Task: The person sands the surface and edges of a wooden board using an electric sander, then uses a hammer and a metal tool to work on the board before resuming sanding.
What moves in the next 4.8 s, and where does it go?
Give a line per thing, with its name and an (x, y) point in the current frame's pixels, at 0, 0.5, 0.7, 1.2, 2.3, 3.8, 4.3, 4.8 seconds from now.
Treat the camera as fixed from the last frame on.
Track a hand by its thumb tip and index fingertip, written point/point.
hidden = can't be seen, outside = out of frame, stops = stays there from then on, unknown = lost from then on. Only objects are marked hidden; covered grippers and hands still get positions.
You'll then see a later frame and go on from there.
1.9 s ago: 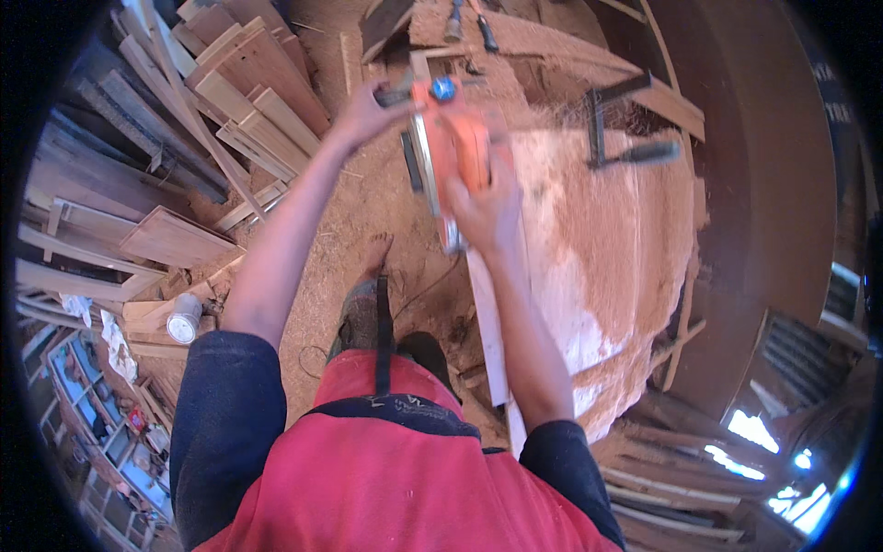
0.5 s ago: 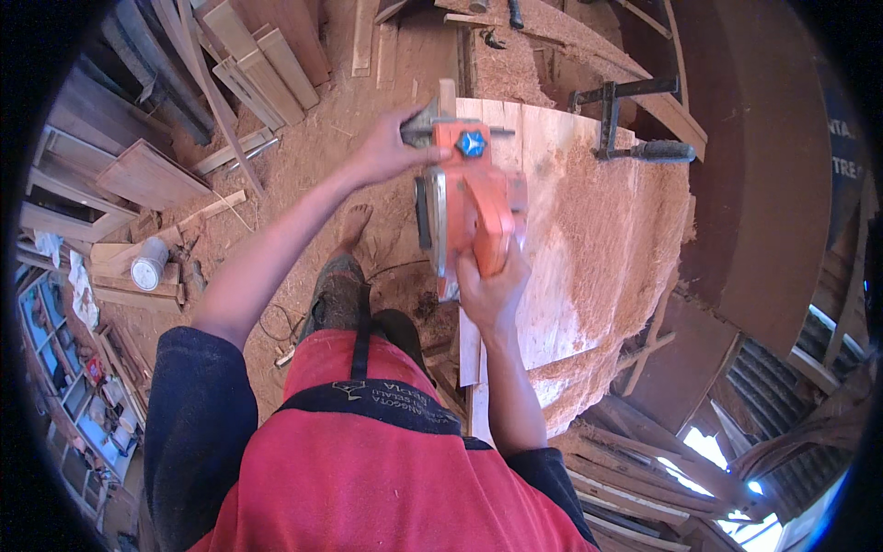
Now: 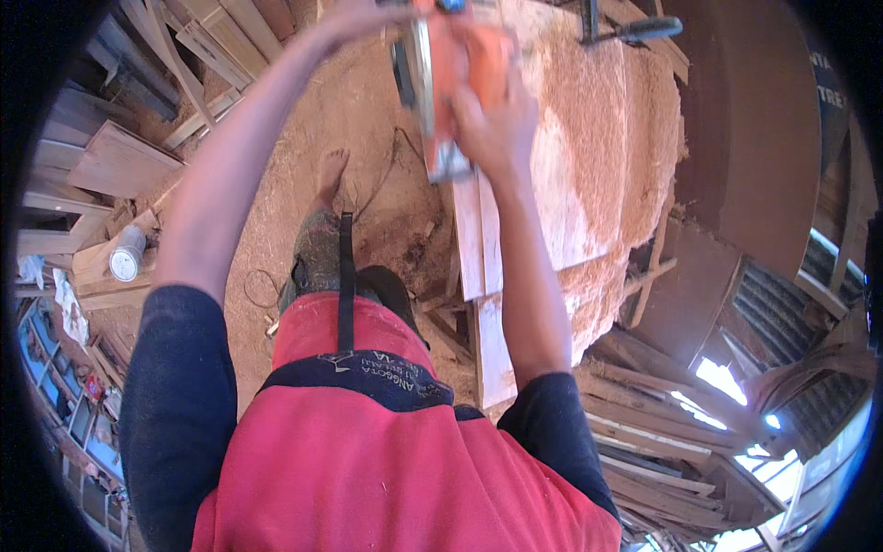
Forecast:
orange electric planer: (455, 80) (479, 331) (476, 294) (454, 149) (475, 293) (446, 54) outside (476, 290)
left hand: (427, 12)/outside (452, 319)/(421, 257) (447, 278)/(410, 215) (420, 123)/(388, 69) (445, 271)/(413, 209) (413, 26)/outside outside (445, 271)/(415, 205)
right hand: (462, 89)/(479, 78) (479, 382)/(488, 373) (478, 352)/(487, 342) (457, 219)/(470, 205) (481, 346)/(492, 338) (447, 103)/(460, 94) outside (480, 349)/(489, 336)

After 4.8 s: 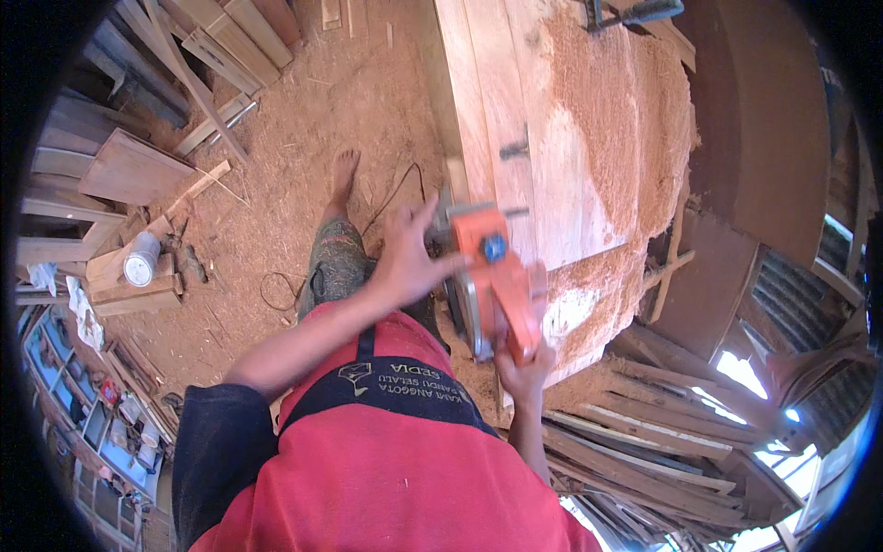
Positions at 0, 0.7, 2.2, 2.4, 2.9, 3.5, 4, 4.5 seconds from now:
orange electric planer: (495, 282) (485, 185) (485, 256) (490, 329) (469, 116) (485, 249) (479, 161) (464, 55)
left hand: (463, 262)/(432, 196) (450, 157)/(408, 96) (449, 216)/(419, 161) (465, 306)/(439, 248) (435, 65)/(404, 37) (453, 216)/(424, 160) (448, 117)/(416, 75) outside
right hand: (500, 343)/(509, 329) (486, 257)/(497, 245) (477, 323)/(496, 294) (484, 385)/(498, 365) (465, 162)/(482, 147) (478, 320)/(503, 282) (482, 225)/(490, 211) (465, 76)/(484, 63)

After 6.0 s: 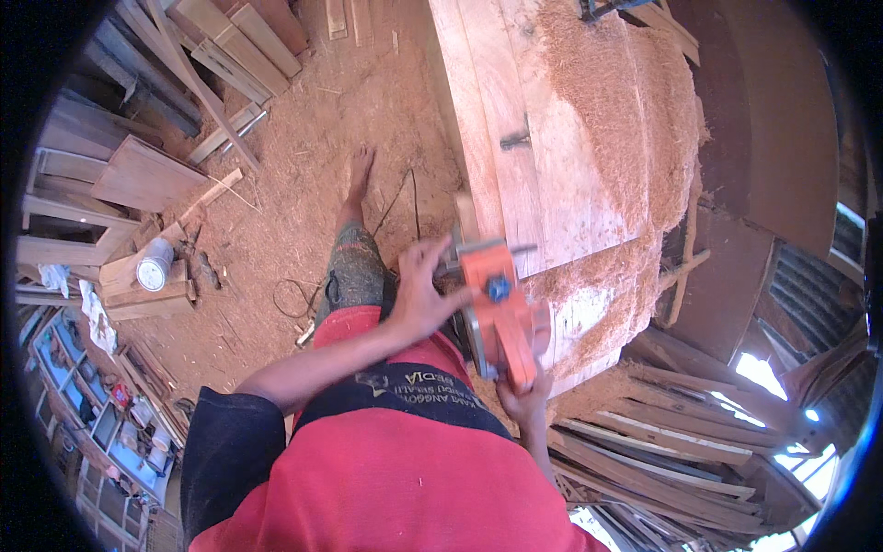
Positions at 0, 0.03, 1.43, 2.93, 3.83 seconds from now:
orange electric planer: (498, 313) (500, 321) (496, 325) (494, 278) (478, 109)
left hand: (470, 286)/(443, 230) (475, 304)/(448, 246) (471, 300)/(445, 244) (464, 250)/(431, 191) (433, 73)/(403, 31)
right hand: (499, 370)/(508, 356) (499, 382)/(509, 369) (497, 386)/(508, 372) (495, 344)/(504, 330) (477, 159)/(495, 144)

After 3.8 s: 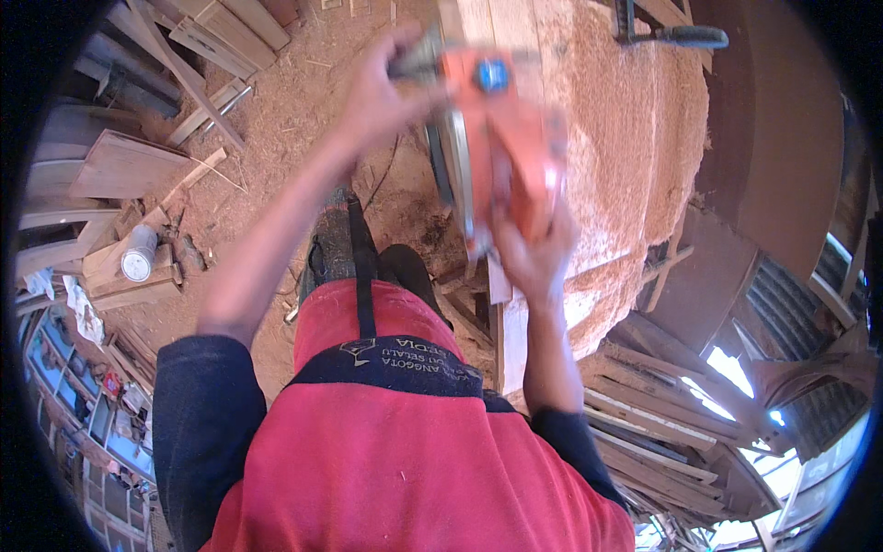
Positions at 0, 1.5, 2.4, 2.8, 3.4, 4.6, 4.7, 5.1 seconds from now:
orange electric planer: (504, 145) (491, 210) (482, 73) (502, 337) (498, 220) (505, 309) (504, 282) (490, 83)
left hand: (455, 94)/(420, 34) (476, 167)/(444, 107) (445, 3)/outside (478, 317)/(460, 271) (467, 193)/(437, 131) (475, 286)/(448, 230) (472, 258)/(443, 197) (448, 73)/(416, 26)
right hand: (499, 204)/(519, 187) (508, 263)/(522, 242) (489, 99)/(508, 87) (501, 379)/(509, 369) (500, 293)/(505, 282) (500, 358)/(510, 353) (498, 340)/(509, 334) (490, 179)/(502, 164)

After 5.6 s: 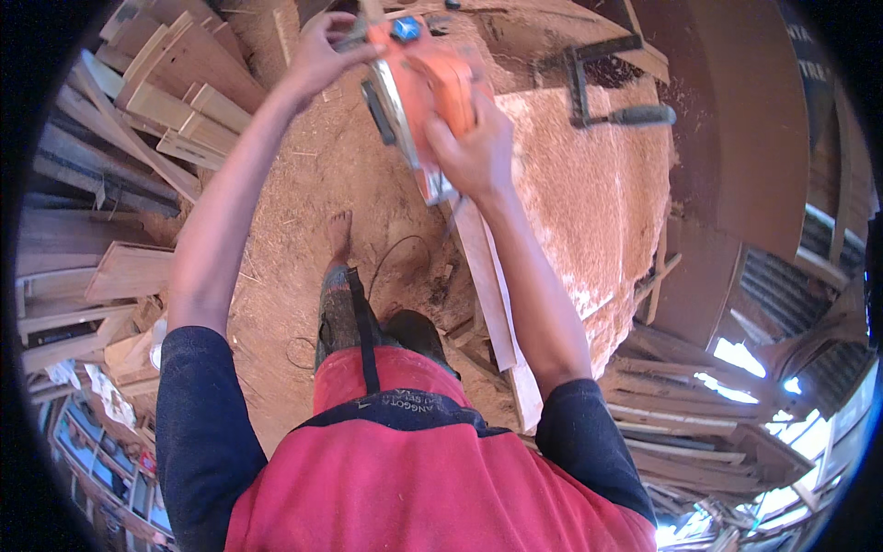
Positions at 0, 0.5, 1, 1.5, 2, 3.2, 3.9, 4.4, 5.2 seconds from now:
orange electric planer: (425, 94) (550, 361) (538, 452) (558, 444) (580, 409) (584, 393) stops
black metal F-clamp: (577, 86) (577, 86) (577, 86) (577, 86) (577, 86) (599, 73) (569, 54) (562, 53) (559, 59)
left hand: (381, 48)/(353, 21) (414, 150)/(416, 155) (416, 119)/(418, 126) (408, 82)/(407, 75) (386, 60)/(386, 56) (401, 119)/(390, 124) (576, 43)/(586, 38) (566, 67)/(552, 65) (565, 60)/(554, 55)
right hand: (433, 122)/(450, 103) (564, 422)/(572, 397) (540, 478)/(540, 473) (555, 460)/(555, 459) (577, 415)/(573, 414) (656, 96)/(652, 103) (651, 86)/(629, 97) (623, 76)/(616, 82) (610, 96)/(625, 97)

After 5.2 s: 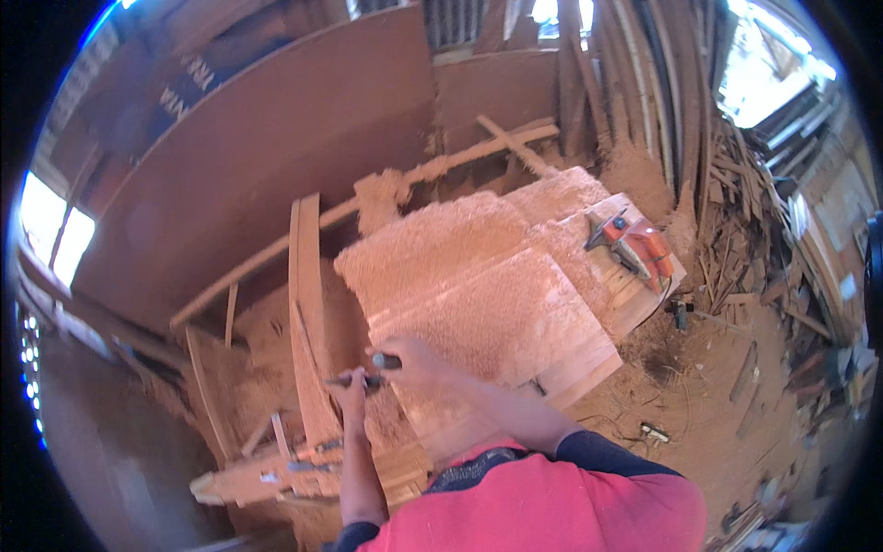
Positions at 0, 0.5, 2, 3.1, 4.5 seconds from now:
wide wooden board: (490, 348) (490, 348) (507, 343) (498, 353) (456, 357)
black metal F-clamp: (362, 378) (372, 391) (360, 435) stops
left hand: (359, 369)/(359, 379) (345, 389)/(347, 395) (376, 441)/(373, 434) (411, 419)/(421, 423) (414, 471)/(417, 459)
right hand: (383, 376)/(376, 355) (426, 356)/(413, 330) (620, 327)/(615, 330) (603, 358)/(598, 361) (562, 373)/(559, 363)

